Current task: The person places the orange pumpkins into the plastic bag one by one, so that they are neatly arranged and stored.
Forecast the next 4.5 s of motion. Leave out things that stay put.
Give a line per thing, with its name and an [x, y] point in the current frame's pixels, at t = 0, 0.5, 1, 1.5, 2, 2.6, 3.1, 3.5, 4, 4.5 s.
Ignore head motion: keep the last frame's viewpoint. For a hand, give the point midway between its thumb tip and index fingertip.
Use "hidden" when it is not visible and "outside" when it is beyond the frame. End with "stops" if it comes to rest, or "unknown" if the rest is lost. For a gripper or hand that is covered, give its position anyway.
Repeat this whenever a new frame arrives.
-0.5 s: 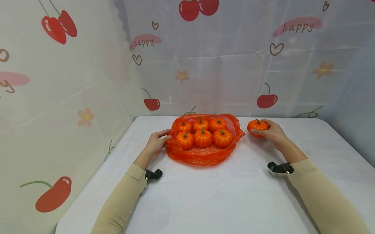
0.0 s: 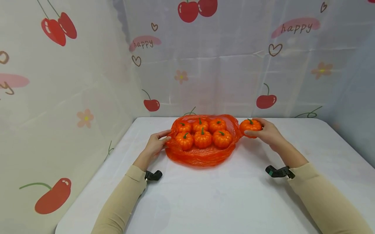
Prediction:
small orange pumpkin: [250, 127] [240, 128] [224, 132] [213, 138] [208, 143] [205, 146] stops
right hand: [251, 124] [238, 126] [224, 129] [214, 135] [209, 141] [206, 145] [206, 145] [207, 148] [207, 146] [219, 143]

